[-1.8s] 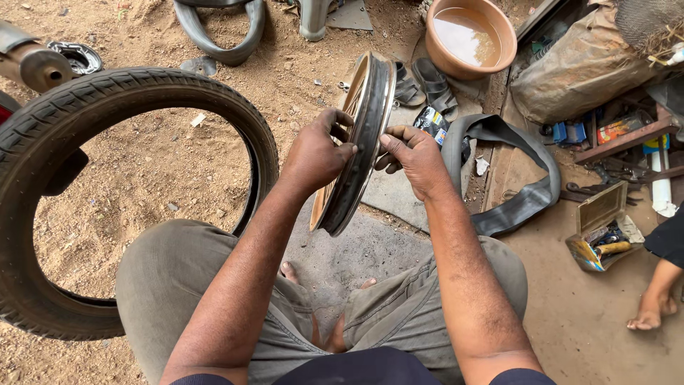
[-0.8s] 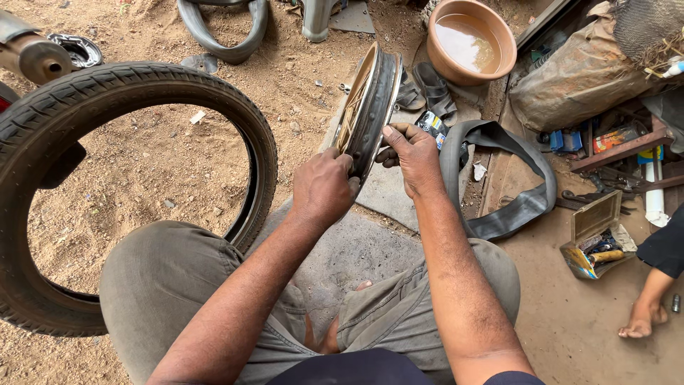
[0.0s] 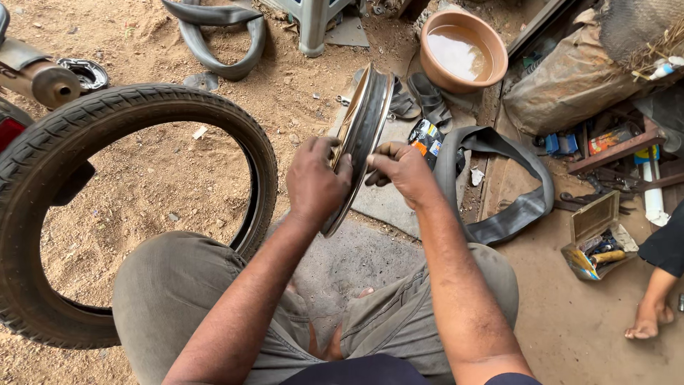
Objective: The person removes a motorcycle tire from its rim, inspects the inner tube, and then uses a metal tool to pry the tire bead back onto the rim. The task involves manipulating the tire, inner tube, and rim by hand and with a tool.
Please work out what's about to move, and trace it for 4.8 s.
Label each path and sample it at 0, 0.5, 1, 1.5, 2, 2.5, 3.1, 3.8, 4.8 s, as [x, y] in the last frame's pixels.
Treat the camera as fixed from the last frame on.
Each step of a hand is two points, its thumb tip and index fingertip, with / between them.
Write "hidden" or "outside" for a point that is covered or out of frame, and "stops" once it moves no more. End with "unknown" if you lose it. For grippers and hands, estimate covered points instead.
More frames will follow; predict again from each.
spoked metal wheel rim with rubber strip: [358, 144] [351, 170] [344, 201] [374, 158] [366, 131] [353, 149] [363, 156] [362, 169] [339, 144]
left hand: [347, 157]/[336, 149] [352, 155]/[340, 146] [332, 241]/[321, 229] [332, 226]/[323, 223] [353, 175]/[345, 163] [374, 186]/[366, 181] [347, 145]/[349, 148] [351, 145]/[348, 142] [352, 136]/[347, 137]
right hand: [368, 159]/[367, 160] [396, 136]/[387, 146] [392, 129]/[378, 136] [388, 143]/[384, 127] [374, 152]/[368, 127] [386, 166]/[371, 142] [425, 158]/[412, 139] [376, 156]/[379, 149] [364, 167]/[372, 162]

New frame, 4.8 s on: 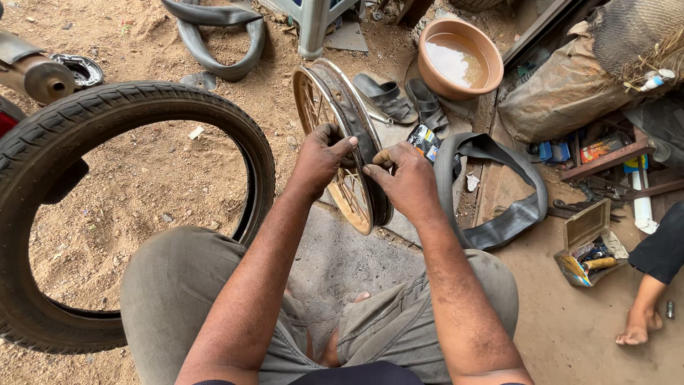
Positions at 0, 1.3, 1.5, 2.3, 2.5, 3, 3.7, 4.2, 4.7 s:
spoked metal wheel rim with rubber strip: [342, 145] [363, 126] [393, 127] [356, 129] [370, 137] [375, 133] [349, 123] [355, 106] [382, 107]
large brass-handled scissors: hidden hidden hidden hidden hidden hidden [522, 215] [509, 220] [518, 267]
wide grey rubber inner tube: [491, 191] [491, 191] [491, 191] [491, 191] [491, 191] [491, 191] [510, 191] [472, 170] [472, 170]
left hand: [354, 138]/[349, 139] [376, 179]/[368, 165] [377, 165]/[371, 163] [339, 149]/[337, 151] [358, 158]/[357, 157] [361, 158]/[358, 154] [312, 174]/[306, 173] [347, 180]/[342, 178] [357, 152]/[354, 157]
right hand: [367, 169]/[375, 164] [385, 148]/[387, 150] [390, 153]/[388, 155] [445, 130]/[443, 128] [541, 149]/[537, 141] [499, 271]/[493, 274] [518, 237]/[529, 250] [502, 234]/[516, 223] [506, 269]/[519, 265]

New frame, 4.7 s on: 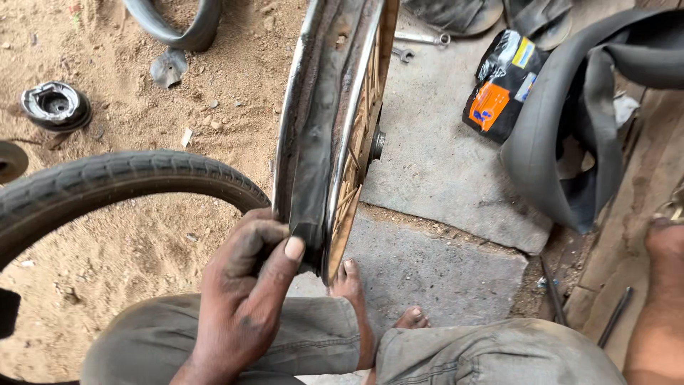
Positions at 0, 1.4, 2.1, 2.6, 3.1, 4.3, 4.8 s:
spoked metal wheel rim with rubber strip: [333, 134] [326, 161] [327, 160] [326, 160] [334, 155] [321, 170] [326, 155]
large brass-handled scissors: [675, 214] [488, 296] [374, 282] [377, 311] [407, 201] [404, 162] [420, 275]
left hand: [297, 245]/[297, 247] [337, 202]/[337, 196] [334, 184]/[347, 189] [336, 186]/[344, 183] [339, 180]/[346, 164] [353, 219]/[354, 209] [360, 199]/[367, 186]
right hand: [649, 219]/[677, 209] [548, 340]/[516, 286] [431, 292]/[377, 274] [386, 332]/[375, 316] [366, 237]/[373, 228] [363, 210]/[373, 198] [378, 301]/[405, 300]

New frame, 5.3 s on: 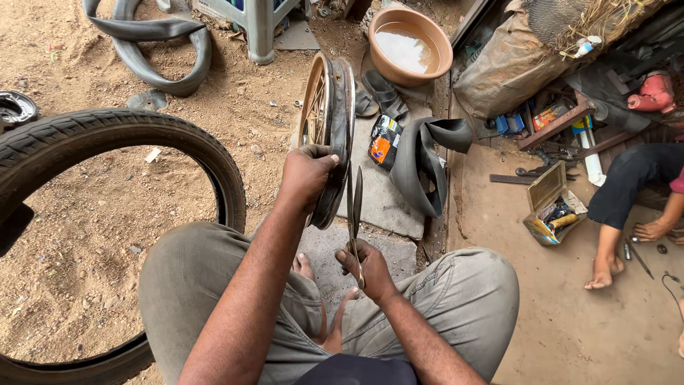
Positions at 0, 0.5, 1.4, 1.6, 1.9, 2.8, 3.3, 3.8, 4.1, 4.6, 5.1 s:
large brass-handled scissors: [354, 230] [344, 220] [345, 220] [345, 220] [346, 220] [346, 221] [347, 223] [348, 225] [346, 224] [345, 218] [344, 218]
right hand: [337, 254]/[344, 259] [320, 241]/[342, 250] [320, 245]/[348, 253] [320, 245]/[347, 254] [320, 244]/[347, 254] [320, 246]/[347, 254] [321, 248]/[348, 258] [324, 247]/[349, 261] [323, 247]/[347, 261] [318, 236]/[344, 244] [321, 232]/[344, 246]

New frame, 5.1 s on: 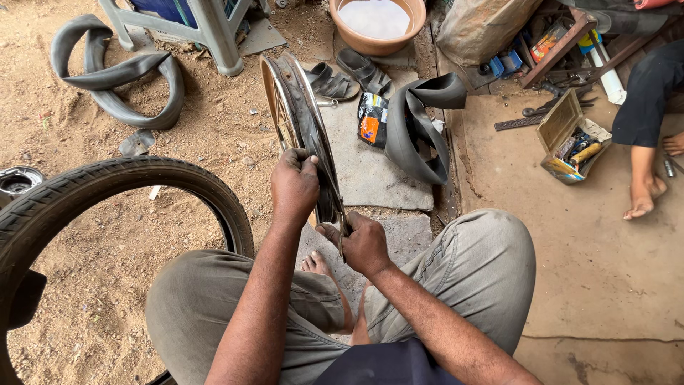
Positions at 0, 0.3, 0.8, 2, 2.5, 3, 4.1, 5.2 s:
spoked metal wheel rim with rubber strip: [300, 139] [300, 138] [301, 138] [303, 138] [304, 140] [306, 142] [313, 147] [303, 143]
large brass-handled scissors: [339, 212] [339, 211] [340, 218] [338, 215] [336, 207] [338, 209] [350, 223] [351, 210]
left hand: [313, 158]/[310, 159] [312, 157]/[311, 160] [314, 157]/[315, 159] [315, 162]/[316, 163] [317, 162]/[317, 163] [319, 165]/[319, 167] [328, 183]/[332, 187] [326, 179]/[329, 183]
right hand: [319, 233]/[347, 240] [321, 230]/[347, 239] [320, 241]/[349, 249] [323, 230]/[343, 242] [325, 222]/[343, 232] [323, 223]/[344, 231] [341, 237]/[358, 249] [344, 228]/[361, 235]

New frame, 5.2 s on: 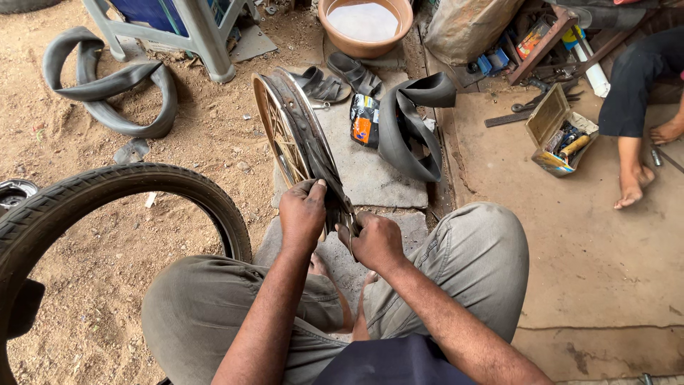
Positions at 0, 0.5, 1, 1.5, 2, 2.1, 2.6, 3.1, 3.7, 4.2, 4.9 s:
spoked metal wheel rim with rubber strip: [298, 148] [299, 150] [298, 153] [291, 157] stops
large brass-handled scissors: [346, 212] [355, 219] [348, 224] [346, 224] [345, 216] [346, 216] [365, 211] [363, 206] [363, 207] [364, 202] [364, 202]
left hand: [322, 182]/[324, 186] [323, 177]/[320, 171] [316, 173]/[316, 180] [316, 173]/[316, 177] [320, 171]/[322, 174] [320, 171]/[321, 174] [330, 179]/[329, 180] [332, 167]/[333, 169] stops
right hand: [340, 230]/[357, 237] [342, 233]/[355, 243] [333, 238]/[341, 243] [332, 238]/[342, 246] [332, 225]/[344, 238] [332, 225]/[345, 239] [354, 224]/[365, 233] [350, 219]/[362, 231] [351, 221]/[365, 233] [352, 215]/[365, 225] [348, 215]/[363, 224]

